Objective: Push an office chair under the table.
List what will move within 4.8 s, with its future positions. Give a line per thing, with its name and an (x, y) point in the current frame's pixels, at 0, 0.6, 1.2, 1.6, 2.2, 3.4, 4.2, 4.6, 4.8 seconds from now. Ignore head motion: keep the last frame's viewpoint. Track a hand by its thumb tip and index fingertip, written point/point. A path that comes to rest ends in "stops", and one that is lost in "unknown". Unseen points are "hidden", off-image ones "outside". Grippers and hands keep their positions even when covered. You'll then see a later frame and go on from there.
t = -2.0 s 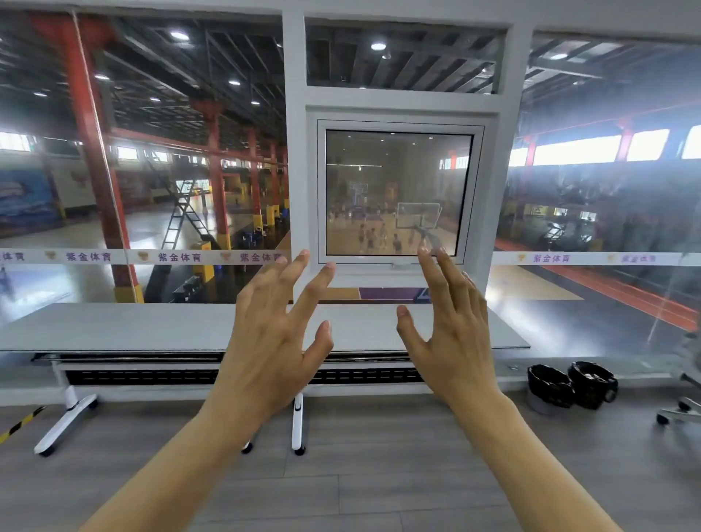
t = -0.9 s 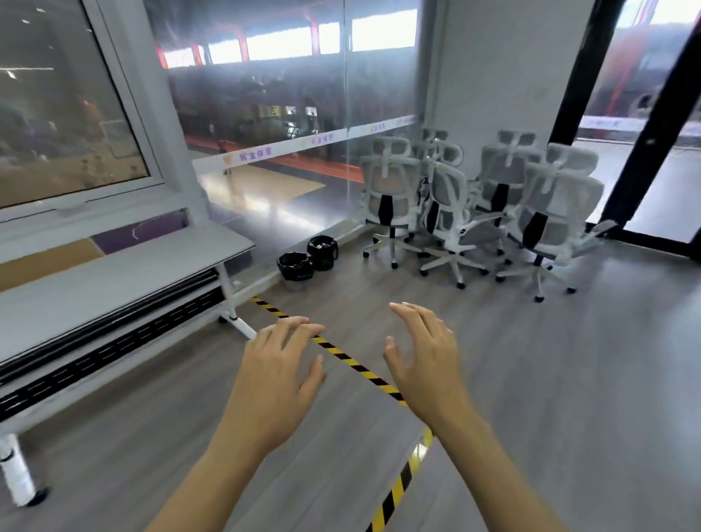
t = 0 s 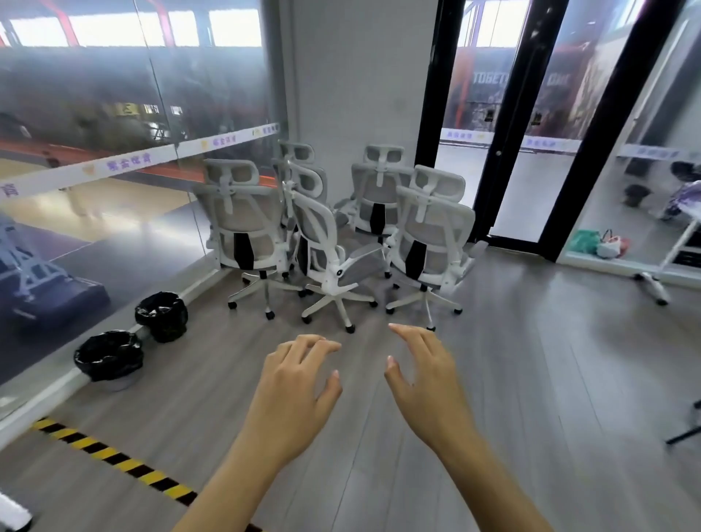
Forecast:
white office chair with gray mesh: (427, 243) (427, 243) (427, 243) (424, 239) (423, 245) (476, 352) outside hidden hidden
left hand: (337, 371)/(341, 345) (414, 224)/(417, 217) (414, 190)/(415, 187) (419, 189)/(420, 183) (417, 193)/(418, 192) (473, 280)/(483, 277) outside unknown
right hand: (391, 359)/(390, 324) (441, 226)/(443, 212) (438, 190)/(439, 184) (447, 193)/(451, 193) (444, 201)/(452, 208) (446, 295)/(447, 315) outside unknown

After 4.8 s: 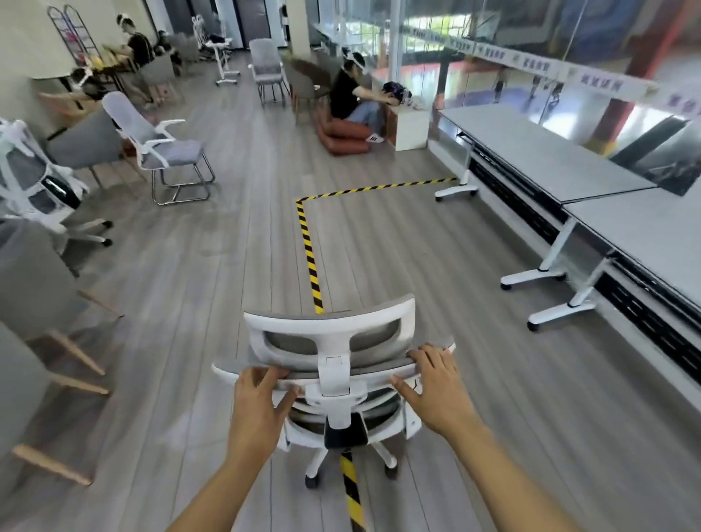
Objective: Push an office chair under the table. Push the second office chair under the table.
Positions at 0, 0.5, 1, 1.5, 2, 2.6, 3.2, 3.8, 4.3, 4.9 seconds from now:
white office chair with gray mesh: (340, 389) (352, 266) (369, 197) (385, 167) (392, 157) (383, 152) stops
left hand: (295, 387)/(290, 373) (323, 212)/(321, 205) (350, 142)/(349, 139) (368, 111)/(367, 108) (377, 105)/(377, 96) (401, 88)/(406, 86) (426, 112)/(438, 106) (485, 196)/(503, 194) outside unknown
right hand: (394, 377)/(408, 357) (378, 214)/(390, 212) (387, 146)/(397, 147) (400, 111)/(408, 113) (406, 108)/(413, 100) (414, 94)/(421, 90) (424, 119)/(438, 110) (474, 210)/(496, 206) outside unknown

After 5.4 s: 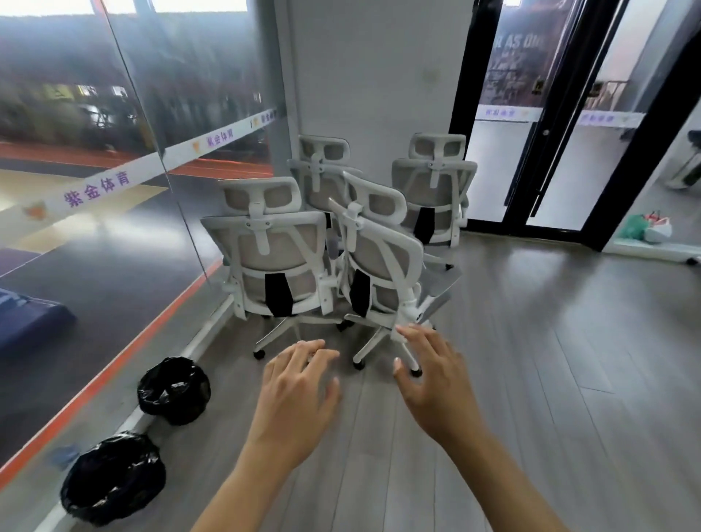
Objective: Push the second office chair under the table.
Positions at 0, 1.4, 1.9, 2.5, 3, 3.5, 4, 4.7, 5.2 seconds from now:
white office chair with gray mesh: (381, 274) (375, 270) (412, 310) (517, 510) outside hidden hidden hidden hidden
left hand: (332, 379)/(336, 357) (351, 219)/(353, 215) (389, 256)/(395, 252) (495, 431)/(532, 426) outside unknown
right hand: (396, 362)/(397, 328) (376, 232)/(391, 240) (410, 279)/(427, 297) outside unknown

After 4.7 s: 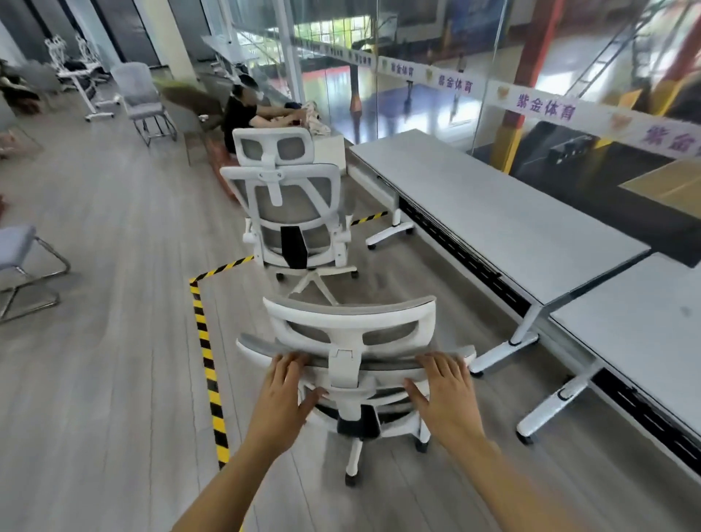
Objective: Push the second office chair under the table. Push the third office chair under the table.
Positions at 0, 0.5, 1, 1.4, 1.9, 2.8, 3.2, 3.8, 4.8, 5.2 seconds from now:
white office chair with gray mesh: (353, 384) (371, 313) (364, 295) (420, 362) stops
left hand: (319, 380)/(307, 351) (328, 288)/(328, 266) (334, 278)/(338, 262) (427, 367)/(447, 349) unknown
right hand: (406, 374)/(418, 358) (402, 287)/(416, 280) (402, 293)/(413, 277) (490, 413)/(515, 389) unknown

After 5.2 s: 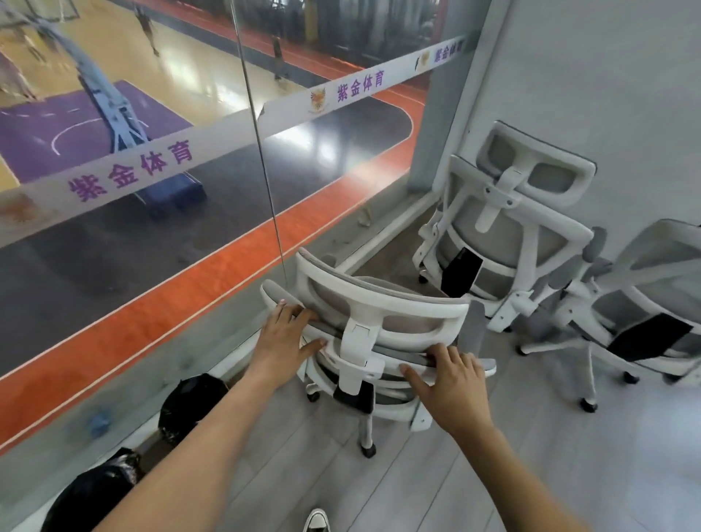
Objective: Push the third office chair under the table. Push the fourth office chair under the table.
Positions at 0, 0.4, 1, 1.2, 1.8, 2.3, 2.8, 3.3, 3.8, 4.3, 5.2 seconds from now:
white office chair with gray mesh: (361, 356) (380, 400) outside outside outside hidden hidden hidden hidden hidden hidden
left hand: (324, 342)/(314, 320) (384, 456)/(354, 435) outside unknown
right hand: (408, 368)/(431, 365) (480, 439)/(495, 419) outside outside unknown

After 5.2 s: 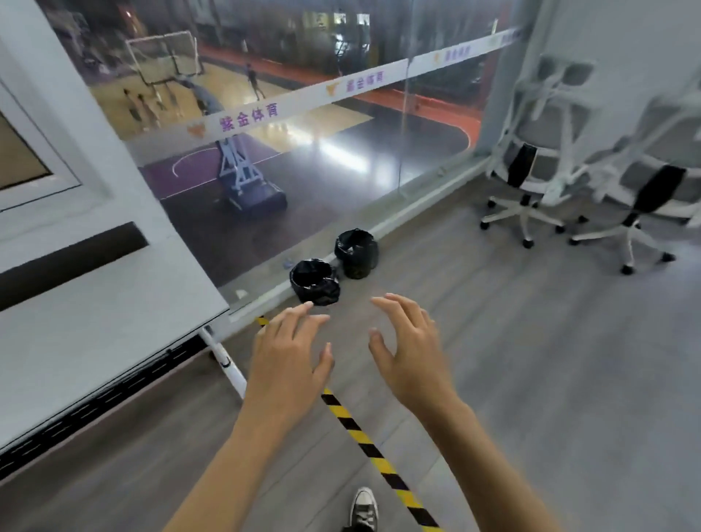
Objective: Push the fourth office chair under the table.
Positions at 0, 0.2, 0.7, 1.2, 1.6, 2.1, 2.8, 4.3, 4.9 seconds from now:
white office chair with gray mesh: (537, 148) (537, 148) (537, 148) (537, 148) (537, 148) (540, 145) (536, 163) (453, 284) (356, 389)
left hand: (340, 336)/(338, 308) (428, 268)/(428, 249) (547, 169)/(551, 159) (589, 113)/(591, 107) (573, 93)/(574, 89) (550, 80)/(548, 73) (561, 92)/(552, 93) (547, 201)/(528, 214) (420, 302)/(403, 324)
right hand: (384, 324)/(385, 294) (464, 266)/(468, 242) (584, 173)/(590, 159) (616, 113)/(619, 103) (602, 90)/(605, 81) (583, 82)/(587, 79) (586, 97)/(594, 102) (524, 193)/(506, 190) (390, 263)/(367, 269)

